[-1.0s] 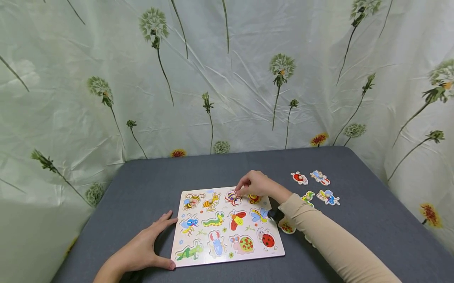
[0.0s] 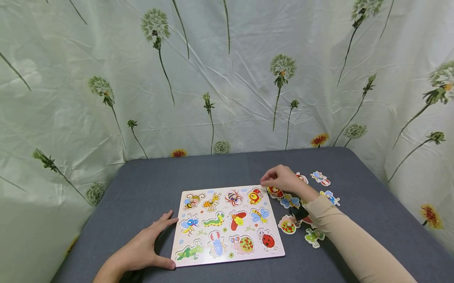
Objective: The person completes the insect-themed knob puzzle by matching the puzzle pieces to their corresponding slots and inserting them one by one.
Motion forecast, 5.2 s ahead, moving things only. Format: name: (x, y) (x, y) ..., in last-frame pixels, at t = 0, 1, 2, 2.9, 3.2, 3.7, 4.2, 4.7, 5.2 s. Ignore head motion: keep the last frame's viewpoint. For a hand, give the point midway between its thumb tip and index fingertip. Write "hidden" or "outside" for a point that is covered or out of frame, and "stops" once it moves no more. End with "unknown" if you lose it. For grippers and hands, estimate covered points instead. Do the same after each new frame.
yellow and red bug puzzle piece: (275, 192) (274, 190) (272, 184) stops
right hand: (260, 185) (272, 193) (272, 187) (275, 184) (276, 186) (276, 184) stops

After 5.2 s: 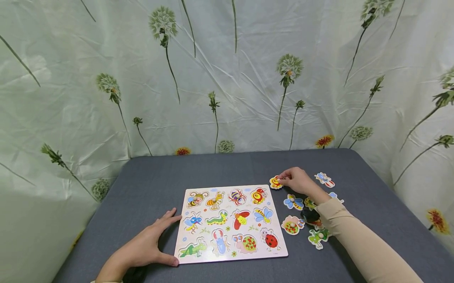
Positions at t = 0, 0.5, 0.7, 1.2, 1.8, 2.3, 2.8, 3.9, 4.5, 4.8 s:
yellow and red bug puzzle piece: (277, 182) (273, 184) (270, 185) (263, 192) (259, 195) stops
right hand: (277, 182) (273, 183) (271, 185) (264, 191) (259, 195) (257, 196) (257, 197) (259, 197) (273, 190) (281, 189)

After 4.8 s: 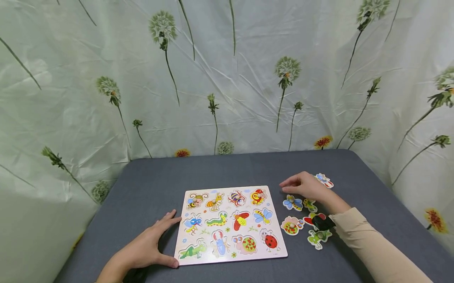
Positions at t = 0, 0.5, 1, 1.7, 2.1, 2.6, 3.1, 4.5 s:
right hand: (281, 190) (300, 190) (320, 193) (330, 199) stops

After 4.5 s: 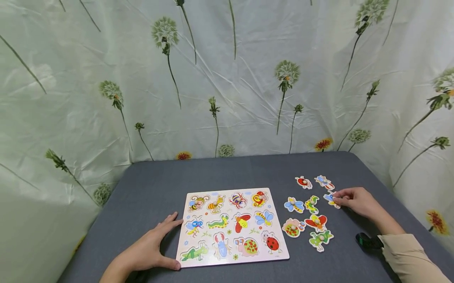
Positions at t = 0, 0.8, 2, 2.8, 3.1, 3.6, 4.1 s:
blue mosquito puzzle piece: (332, 199) (326, 193) (300, 186) (277, 187) (268, 189) (257, 194) (248, 198)
right hand: (334, 200) (327, 195) (300, 188) (277, 189) (268, 191) (256, 196) (247, 199)

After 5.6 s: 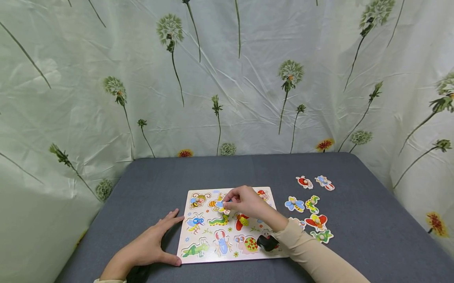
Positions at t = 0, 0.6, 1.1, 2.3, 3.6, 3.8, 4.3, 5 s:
blue mosquito puzzle piece: (222, 207) (213, 211) (204, 217) (193, 224) stops
right hand: (221, 207) (210, 211) (201, 217) (191, 226) (191, 227) (191, 227) (192, 227) (195, 220)

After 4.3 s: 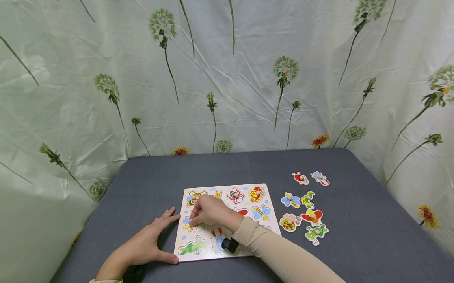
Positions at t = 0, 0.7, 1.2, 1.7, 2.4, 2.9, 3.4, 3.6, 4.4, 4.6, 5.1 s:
right hand: (188, 225) (192, 218) (203, 206) (214, 197) (237, 192) (253, 190) (268, 191) (275, 192) (301, 202) (306, 204) (310, 202)

